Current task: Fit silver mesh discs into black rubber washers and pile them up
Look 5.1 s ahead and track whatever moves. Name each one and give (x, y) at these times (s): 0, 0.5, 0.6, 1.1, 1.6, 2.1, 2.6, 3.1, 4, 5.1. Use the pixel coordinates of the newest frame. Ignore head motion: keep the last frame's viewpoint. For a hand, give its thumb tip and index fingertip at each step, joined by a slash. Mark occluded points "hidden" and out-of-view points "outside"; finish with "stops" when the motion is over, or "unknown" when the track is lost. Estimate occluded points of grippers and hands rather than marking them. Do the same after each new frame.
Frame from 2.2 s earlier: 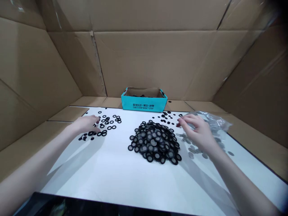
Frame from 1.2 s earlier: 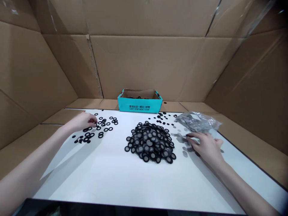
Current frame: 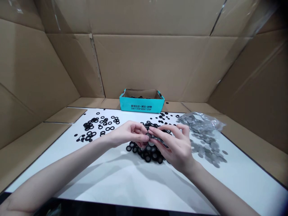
black rubber washer: (148, 136) (151, 130) (153, 130) (154, 132) (154, 135) (153, 137) (153, 137) (154, 139) stops
silver mesh disc: (150, 135) (152, 130) (154, 130) (155, 132) (154, 135) (153, 137) (153, 137) (154, 139) stops
left hand: (152, 139)/(149, 138) (154, 132)/(148, 134) (154, 132)/(148, 136) (155, 135)/(150, 137) (155, 137)/(150, 140) (155, 140)/(148, 143) (155, 140)/(149, 142) (154, 140)/(151, 142) (157, 141)/(153, 143) (156, 141)/(151, 144)
right hand: (155, 136)/(148, 131) (153, 133)/(153, 137) (154, 133)/(155, 139) (156, 135)/(159, 141) (156, 137)/(160, 143) (157, 138)/(160, 144) (157, 139)/(160, 145) (159, 139)/(161, 143) (161, 140)/(162, 144) (161, 141)/(163, 145)

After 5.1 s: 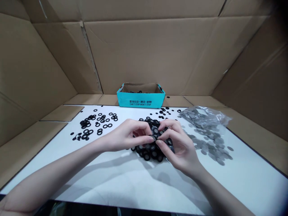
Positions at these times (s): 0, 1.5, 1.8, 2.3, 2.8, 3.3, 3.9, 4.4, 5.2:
left hand: (154, 140)/(149, 143) (152, 138)/(150, 140) (151, 140)/(150, 141) (152, 138)/(151, 140) (149, 138)/(150, 141) (148, 140)/(149, 142) (149, 140)/(149, 142) (151, 138)/(151, 140) (157, 141)/(157, 138)
right hand: (159, 140)/(162, 144) (158, 135)/(160, 142) (158, 136)/(161, 142) (158, 135)/(160, 141) (157, 135)/(156, 138) (156, 136)/(157, 141) (157, 135)/(159, 141) (159, 135)/(159, 140) (161, 136)/(155, 139)

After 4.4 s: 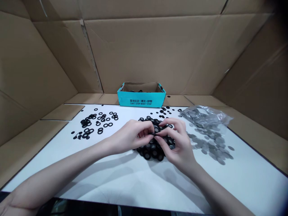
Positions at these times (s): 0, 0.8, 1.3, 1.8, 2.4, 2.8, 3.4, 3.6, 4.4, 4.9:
black rubber washer: (154, 135) (157, 137) (155, 139) (157, 137) (156, 138) (155, 139) (153, 140) (152, 141) (152, 143) (151, 143)
silver mesh disc: (154, 135) (157, 137) (155, 139) (157, 137) (156, 138) (155, 139) (153, 140) (152, 141) (152, 143) (151, 143)
left hand: (152, 137)/(151, 139) (158, 140)/(157, 137) (157, 140)/(157, 138) (155, 139)/(156, 137) (154, 138)/(156, 136) (156, 142)/(159, 137) (153, 142)/(161, 138) (155, 139)/(156, 139) (154, 147)/(158, 140) (150, 141)/(154, 142)
right hand: (159, 134)/(159, 139) (162, 135)/(156, 138) (155, 139)/(153, 143) (159, 135)/(159, 138) (157, 137)/(157, 137) (156, 136)/(155, 139) (153, 140)/(152, 142) (153, 140)/(155, 144) (152, 142)/(154, 145) (150, 143)/(153, 147)

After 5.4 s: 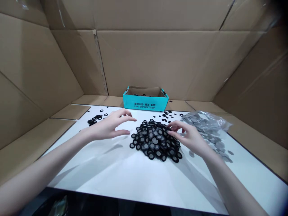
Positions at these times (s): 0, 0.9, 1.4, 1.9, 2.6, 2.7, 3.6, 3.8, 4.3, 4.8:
black rubber washer: hidden hidden hidden (110, 117) (120, 119) (123, 118) (153, 124) (155, 125) stops
silver mesh disc: hidden hidden hidden (182, 137) (193, 128) (188, 123) (157, 124) (156, 124) stops
left hand: (130, 131)/(136, 122) (101, 123)/(100, 122) (103, 117)/(102, 113) (113, 117)/(112, 118) (121, 117)/(121, 117) (125, 118)/(125, 117) (156, 127)/(151, 123) (156, 130)/(152, 124) (156, 126)/(155, 128) (154, 127)/(154, 128)
right hand: (168, 131)/(168, 130) (197, 139)/(195, 135) (199, 138)/(197, 138) (183, 138)/(182, 135) (194, 127)/(193, 130) (189, 124)/(188, 126) (157, 123)/(159, 124) (157, 124)/(160, 122) (158, 125)/(159, 129) (157, 127)/(158, 132)

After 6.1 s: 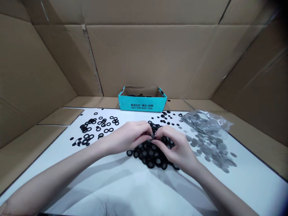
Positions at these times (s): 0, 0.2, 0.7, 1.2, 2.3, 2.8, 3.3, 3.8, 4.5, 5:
left hand: (150, 137)/(149, 140) (149, 137)/(148, 140) (148, 137)/(148, 139) (150, 137)/(149, 139) (149, 138)/(149, 140) (151, 136)/(150, 137) (150, 138)/(148, 140) (150, 138)/(149, 141) (156, 142)/(156, 135) (157, 143)/(157, 137)
right hand: (154, 138)/(159, 143) (155, 138)/(159, 143) (155, 136)/(155, 141) (157, 136)/(160, 142) (155, 136)/(157, 141) (156, 135)/(159, 140) (157, 136)/(160, 142) (157, 135)/(158, 141) (159, 132)/(156, 138) (154, 139)/(150, 139)

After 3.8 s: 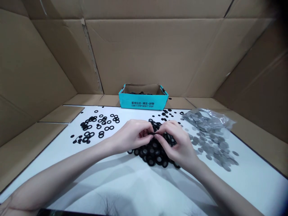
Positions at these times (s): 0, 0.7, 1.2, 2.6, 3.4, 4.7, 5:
black rubber washer: (153, 134) (156, 134) (155, 138) (153, 141) (157, 124) (155, 118) hidden
silver mesh disc: (153, 134) (156, 134) (155, 138) (153, 141) (157, 124) (155, 118) hidden
left hand: (151, 136)/(150, 140) (157, 140)/(158, 133) (159, 141)/(158, 135) (154, 145)/(159, 140) (137, 127)/(144, 117) (103, 127)/(101, 124) (101, 128)/(102, 126)
right hand: (158, 134)/(159, 139) (160, 130)/(157, 137) (155, 137)/(151, 137) (153, 142)/(157, 145) (159, 124)/(159, 123) (155, 119)/(154, 117) unknown

